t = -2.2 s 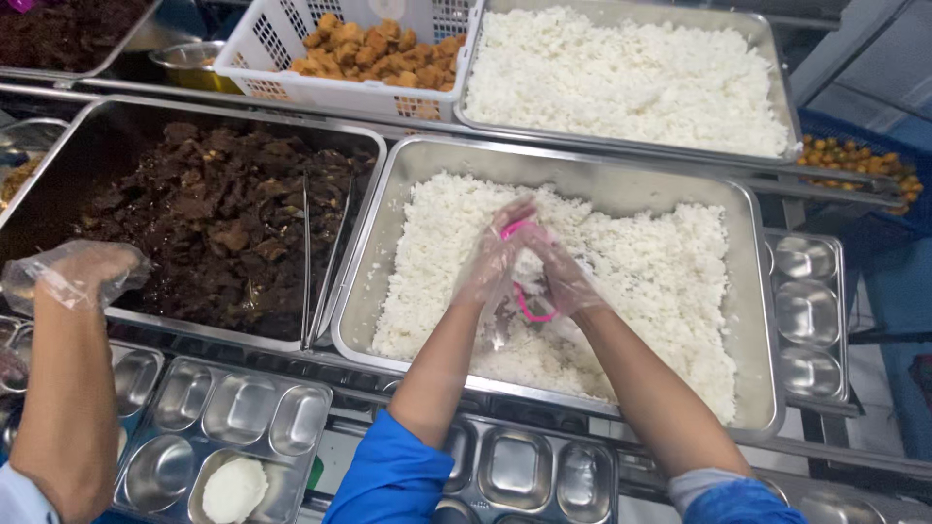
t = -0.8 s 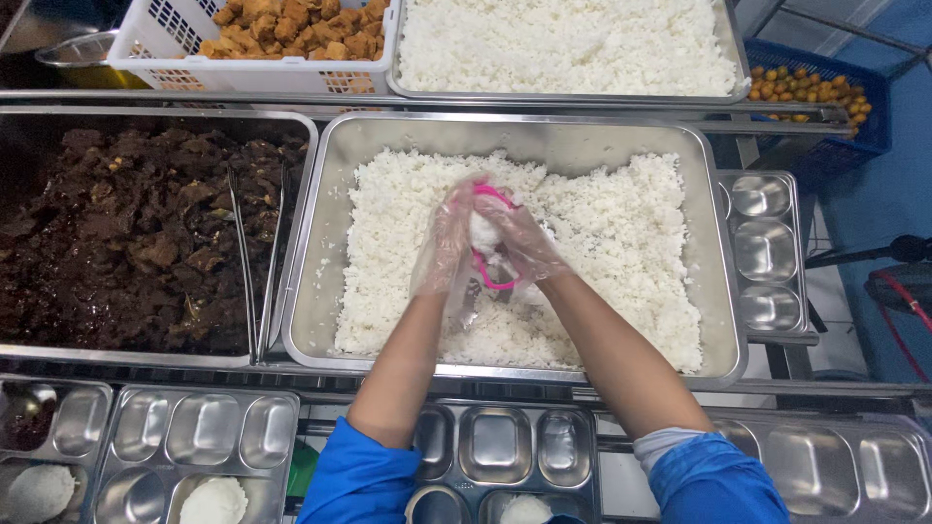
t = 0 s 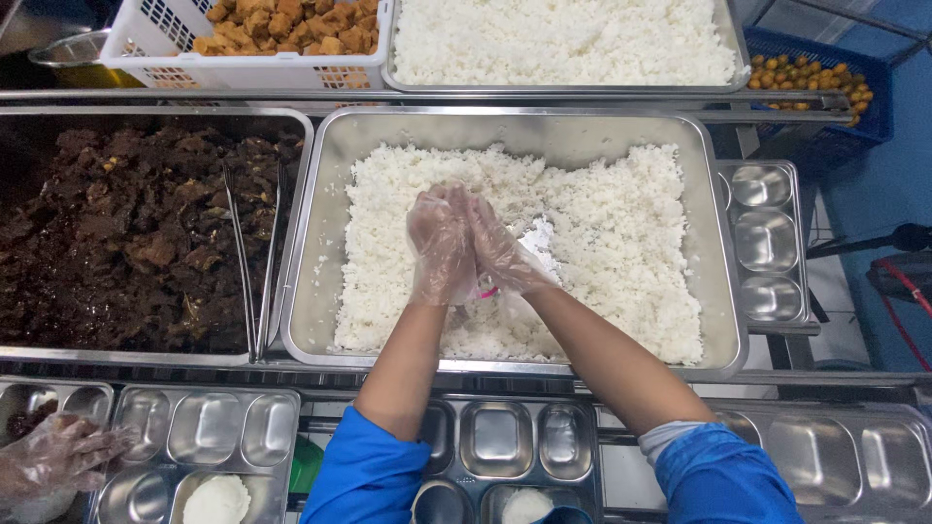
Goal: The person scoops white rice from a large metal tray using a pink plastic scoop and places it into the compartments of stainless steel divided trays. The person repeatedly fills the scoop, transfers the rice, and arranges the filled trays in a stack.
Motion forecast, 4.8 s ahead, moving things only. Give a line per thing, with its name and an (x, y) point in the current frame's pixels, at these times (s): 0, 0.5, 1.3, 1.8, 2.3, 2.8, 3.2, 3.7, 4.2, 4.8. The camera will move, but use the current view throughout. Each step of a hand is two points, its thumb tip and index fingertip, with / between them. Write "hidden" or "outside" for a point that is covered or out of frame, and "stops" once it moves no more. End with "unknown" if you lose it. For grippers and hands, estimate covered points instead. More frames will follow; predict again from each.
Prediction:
pink plastic scoop: (469, 247) (478, 229) (485, 233) (577, 294) outside outside outside outside outside (610, 472)
stainless steel divided tray: (498, 466) (498, 466) (498, 466) (498, 466) (485, 459) (473, 456) (346, 459) (268, 471) stops
stainless steel divided tray: (818, 472) (818, 472) (818, 472) (818, 472) (818, 472) (818, 472) (823, 476) (894, 500) (577, 463) (489, 492)
molded portion of white rice: (469, 222) (480, 223) (486, 217) (575, 274) (736, 407) outside outside outside outside outside
left hand: (465, 182)/(461, 193) (477, 196)/(486, 188) (450, 183)/(482, 188) (480, 251)/(516, 231) (674, 521)/(669, 506) (642, 513)/(620, 499) (554, 493)/(521, 491) outside/(706, 472) (511, 489)/(489, 457) (406, 516)/(383, 483)
right hand: (471, 201)/(460, 190) (487, 187)/(469, 195) (471, 209)/(488, 192) (600, 341)/(556, 320) outside outside outside outside outside (624, 500)/(622, 445)

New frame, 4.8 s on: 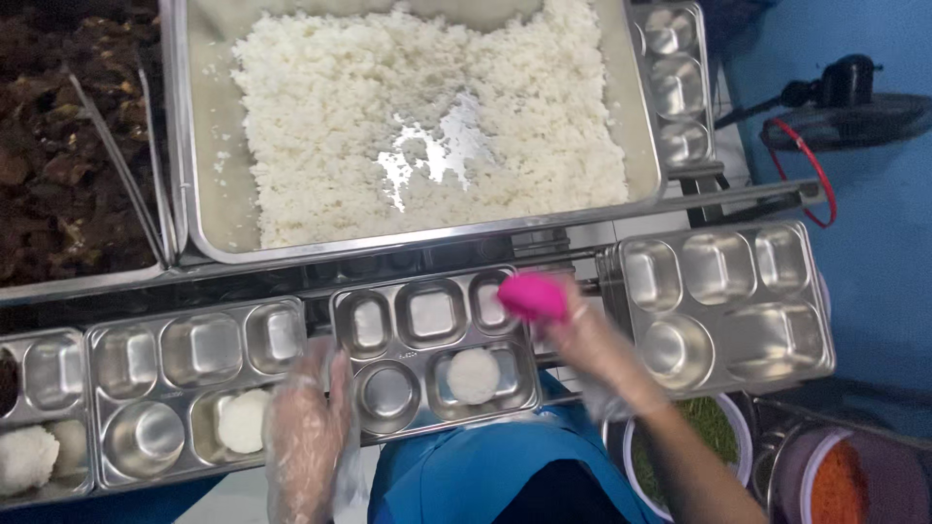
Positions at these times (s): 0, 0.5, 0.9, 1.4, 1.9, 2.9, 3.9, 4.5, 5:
pink plastic scoop: (534, 298) (520, 72) (487, 176) (432, 128) (420, 111) (438, 80) (429, 68) (426, 107) (419, 101)
molded portion of white rice: hidden hidden hidden hidden hidden hidden (429, 55) (421, 73) (415, 87)
left hand: (345, 354)/(320, 337) (379, 171)/(343, 154) (381, 166)/(343, 159) (445, 101)/(393, 50) (423, 36)/(434, 42) (454, 40)/(436, 7) (390, 13)/(416, 13) (417, 69)/(407, 25) (359, 14)/(402, 73)
right hand: (548, 319)/(543, 272) (525, 78)/(516, 49) (464, 192)/(470, 192) (433, 56)/(398, 86) (429, 64)/(419, 62) (437, 38)/(414, 43) (418, 46)/(446, 41) (435, 48)/(404, 87) (402, 68)/(419, 87)

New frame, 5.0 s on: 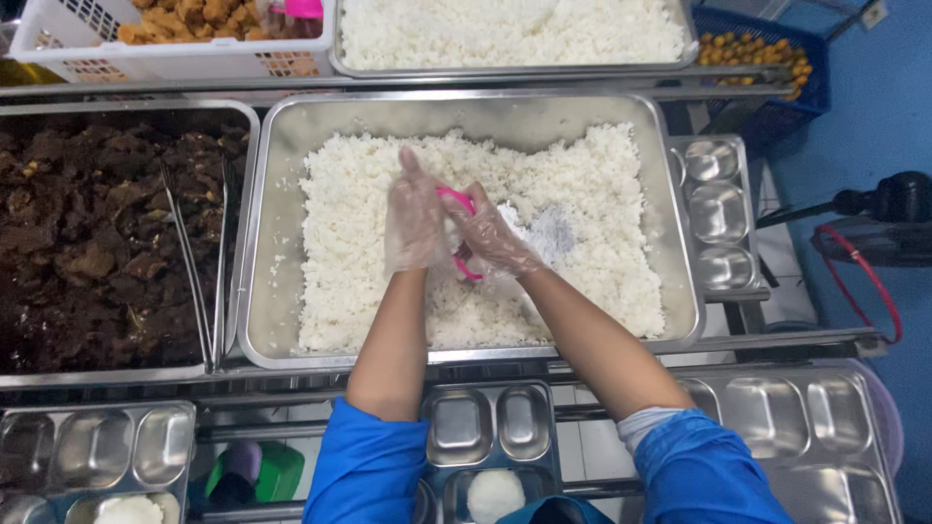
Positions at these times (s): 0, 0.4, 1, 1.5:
pink plastic scoop: (456, 221) (514, 195) (923, 485) (921, 439)
stainless steel divided tray: (466, 457) (466, 457) (456, 446) (420, 444)
molded portion of white rice: (453, 210) (512, 188) (652, 328) (782, 459)
left hand: (409, 155)/(442, 195) (468, 217)/(473, 197) (601, 472)/(604, 457) (577, 453)/(548, 449)
right hand: (442, 197)/(457, 206) (515, 201)/(500, 201) (871, 498)/outside (885, 466)/outside

